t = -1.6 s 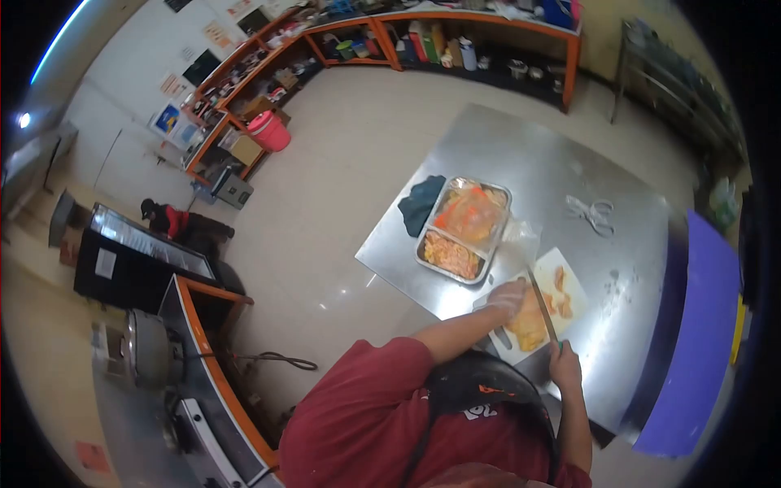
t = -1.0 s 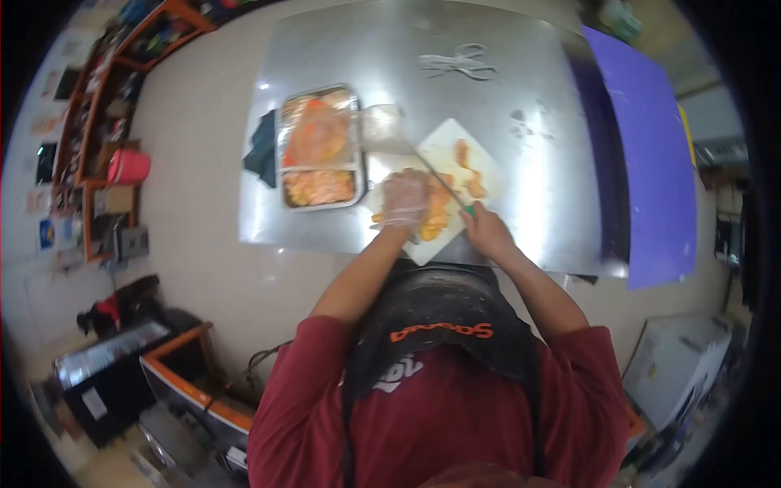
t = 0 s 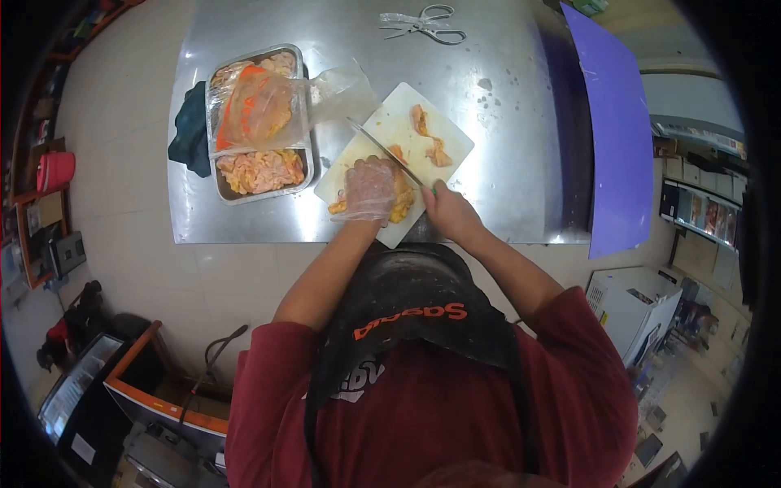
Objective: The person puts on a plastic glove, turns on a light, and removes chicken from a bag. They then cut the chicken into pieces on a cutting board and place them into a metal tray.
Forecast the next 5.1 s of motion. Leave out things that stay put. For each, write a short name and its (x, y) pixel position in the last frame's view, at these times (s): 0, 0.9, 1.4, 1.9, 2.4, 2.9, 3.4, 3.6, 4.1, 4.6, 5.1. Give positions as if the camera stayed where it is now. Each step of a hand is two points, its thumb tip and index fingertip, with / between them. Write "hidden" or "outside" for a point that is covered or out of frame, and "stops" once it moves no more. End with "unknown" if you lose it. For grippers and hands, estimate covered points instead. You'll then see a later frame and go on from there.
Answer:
green-handled kitchen knife: (395, 160) (413, 178) (471, 168) (442, 182) (424, 175) (432, 191) (435, 194) (410, 154) (436, 170) (463, 191) (427, 178)
large raw chicken skin piece: (390, 193) (386, 189) (426, 175) (373, 166) (398, 174) (381, 169) (381, 168) (377, 172) (370, 167) (415, 181) (385, 178)
left hand: (387, 178)/(383, 171) (369, 170)/(359, 170) (445, 157)/(434, 139) (327, 153)/(332, 154) (393, 186)/(389, 171) (398, 193)/(402, 183) (394, 191)/(393, 181) (392, 201)/(392, 191) (365, 179)/(361, 170) (425, 158)/(418, 157) (361, 164)/(351, 156)
right hand: (430, 198)/(442, 201) (447, 211)/(458, 214) (499, 209)/(500, 221) (464, 224)/(464, 234) (444, 221)/(450, 226) (451, 228)/(458, 232) (458, 229)/(466, 234) (433, 188)/(440, 197) (462, 203)/(473, 207) (481, 237)/(474, 248) (449, 215)/(452, 223)

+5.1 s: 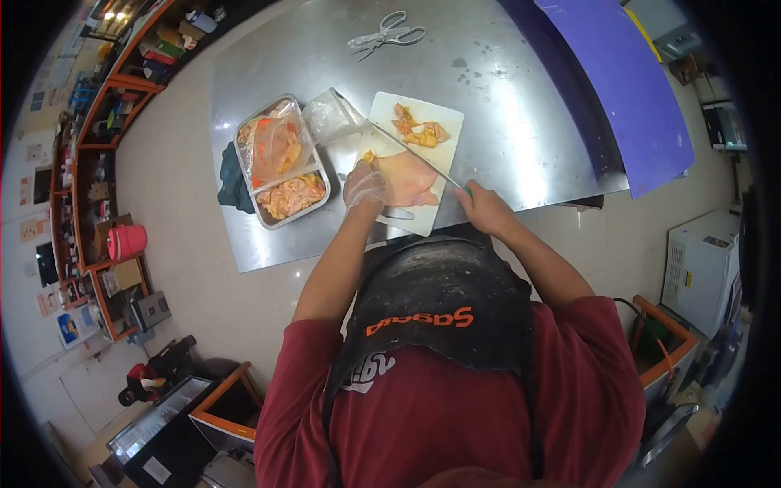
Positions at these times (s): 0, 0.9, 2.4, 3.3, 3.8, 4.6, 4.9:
green-handled kitchen knife: (427, 163) (434, 173) (429, 139) (423, 164) (405, 161) (413, 161) (442, 182)
large raw chicken skin piece: (404, 178) (415, 178) (399, 185) (397, 177) (393, 176) (380, 173) (375, 175)
left hand: (377, 172)/(369, 168) (396, 179)/(396, 170) (375, 159)/(373, 163) (376, 183)/(361, 178) (416, 192)/(414, 175) (386, 177)/(391, 171) (373, 155)/(374, 155)
right hand: (457, 190)/(468, 199) (465, 188)/(482, 200) (464, 147)/(488, 169) (456, 192)/(468, 207) (439, 184)/(452, 199) (445, 180)/(463, 202) (471, 199)/(486, 215)

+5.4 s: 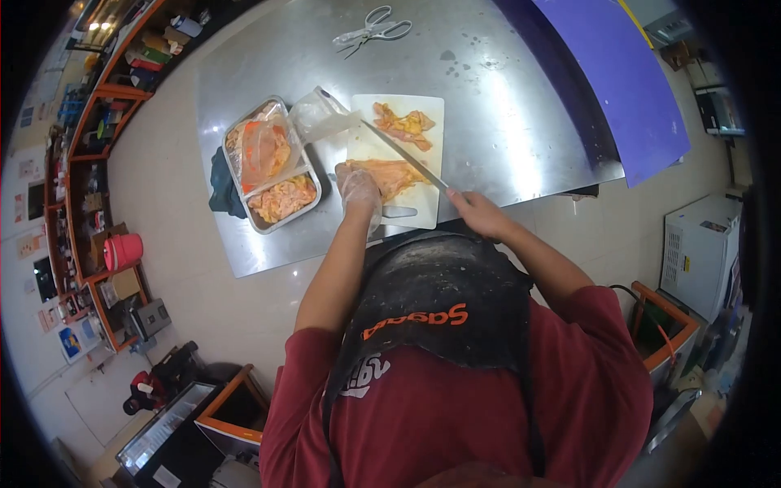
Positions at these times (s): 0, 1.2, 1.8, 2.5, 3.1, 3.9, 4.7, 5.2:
green-handled kitchen knife: (415, 163) (395, 164) (418, 194) (449, 172) (417, 176) (412, 185) (384, 164) (396, 171)
large raw chicken skin piece: (388, 176) (377, 175) (384, 173) (391, 171) (384, 179) (387, 174) (387, 170) (364, 174)
left hand: (369, 175)/(364, 170) (404, 198)/(399, 182) (397, 189)/(399, 180) (374, 143)/(383, 151) (357, 189)/(354, 183) (397, 194)/(400, 179) (381, 194)/(381, 191) (365, 175)/(361, 174)
right hand: (452, 189)/(460, 206) (423, 194)/(436, 208) (438, 222)/(453, 236) (470, 186)/(484, 198) (444, 211)/(457, 222) (433, 217)/(443, 228) (404, 191)/(420, 204) (420, 197)/(431, 212)

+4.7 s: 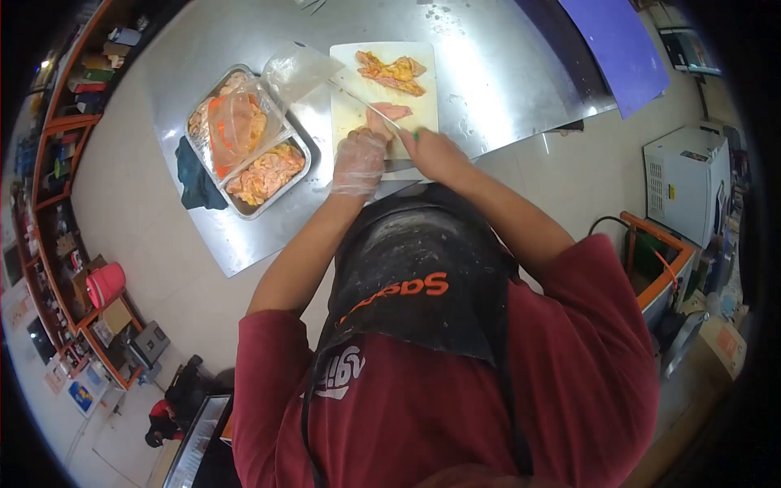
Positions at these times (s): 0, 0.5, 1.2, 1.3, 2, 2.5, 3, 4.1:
green-handled kitchen knife: (378, 113) (392, 120) (409, 131) (390, 118) (433, 95) (400, 115) (371, 118) (418, 156)
large raw chicken skin piece: (379, 122) (355, 129) (339, 123) (344, 126) (382, 123) (378, 129) (378, 125) (361, 128)
left hand: (377, 149)/(376, 145) (357, 130)/(350, 130) (341, 113)/(338, 117) (344, 116)/(340, 119) (381, 128)/(366, 123) (379, 162)/(365, 158) (384, 151)/(385, 142) (357, 136)/(356, 136)
right hand: (407, 138)/(422, 152) (424, 143)/(435, 159) (445, 155)/(457, 172) (424, 140)/(438, 159) (479, 128)/(480, 145) (440, 138)/(451, 149) (407, 142)/(420, 154) (450, 183)/(460, 193)

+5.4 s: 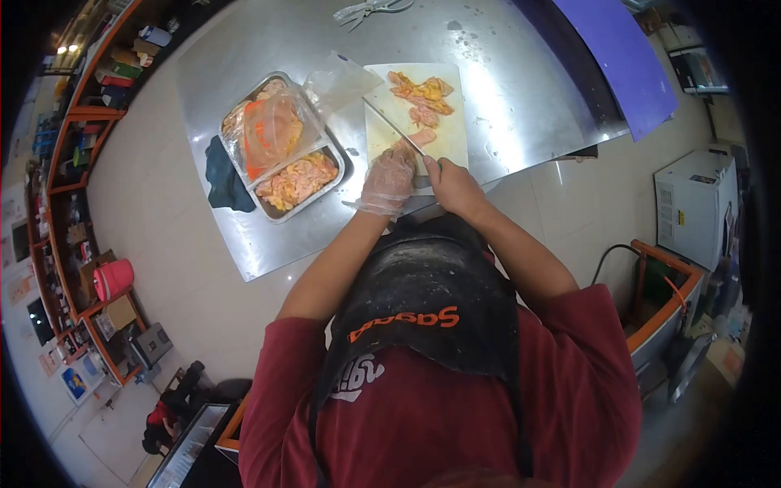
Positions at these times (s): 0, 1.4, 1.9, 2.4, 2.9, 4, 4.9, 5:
green-handled kitchen knife: (402, 133) (469, 111) (466, 116) (369, 146) (405, 151) (500, 128) (488, 121) (490, 118)
pile of cut chicken pieces: (422, 95) (425, 93) (443, 88) (300, 154) (290, 175) (313, 167) stops
left hand: (410, 170)/(409, 157) (421, 113)/(397, 93) (440, 110)/(417, 96) (319, 165)/(294, 156) (294, 186)/(280, 174) (438, 137)/(420, 134) (330, 150)/(320, 134) (315, 125)/(304, 114)
right hand: (432, 162)/(442, 177) (499, 119)/(508, 149) (502, 127)/(513, 155) (418, 146)/(438, 153) (454, 175)/(469, 183) (541, 156)/(545, 177) (529, 155)/(532, 173) (530, 153)/(533, 171)

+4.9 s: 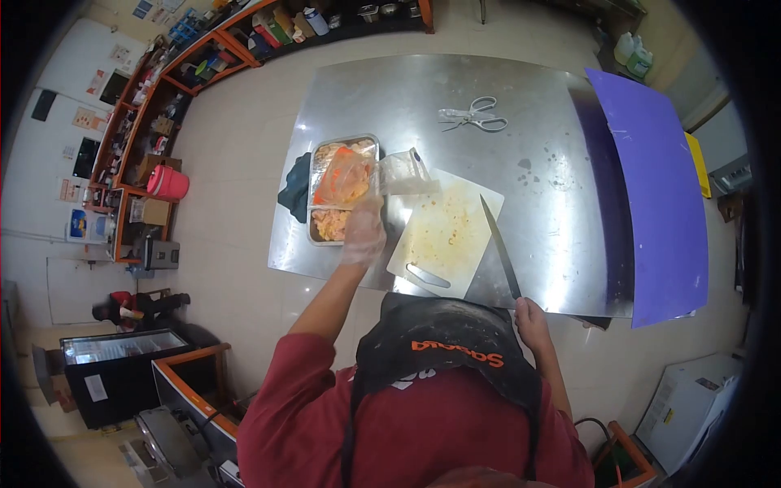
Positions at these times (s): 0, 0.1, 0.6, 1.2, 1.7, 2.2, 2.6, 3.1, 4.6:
green-handled kitchen knife: (504, 257) (506, 256) (505, 265) (505, 258) (507, 255) (523, 257) (505, 264) (497, 266) (544, 254)
long raw chicken skin strip: hidden hidden (341, 170) (330, 176) (298, 156) (381, 176) (450, 236) (464, 236) (455, 228)
left hand: (374, 218)/(374, 203) (375, 194)/(372, 182) (365, 174)/(355, 171) (319, 169)/(319, 167) (288, 138)/(283, 146) (363, 150)/(356, 156) (421, 236)/(416, 232) (463, 242)/(459, 238) (454, 235)/(450, 231)
right hand: (520, 300)/(518, 315) (521, 298)/(519, 314) (520, 305)/(524, 320) (519, 300)/(524, 315) (521, 297)/(523, 311) (529, 300)/(526, 316) (518, 301)/(517, 319) (511, 299)/(512, 319) (510, 289)/(510, 293)

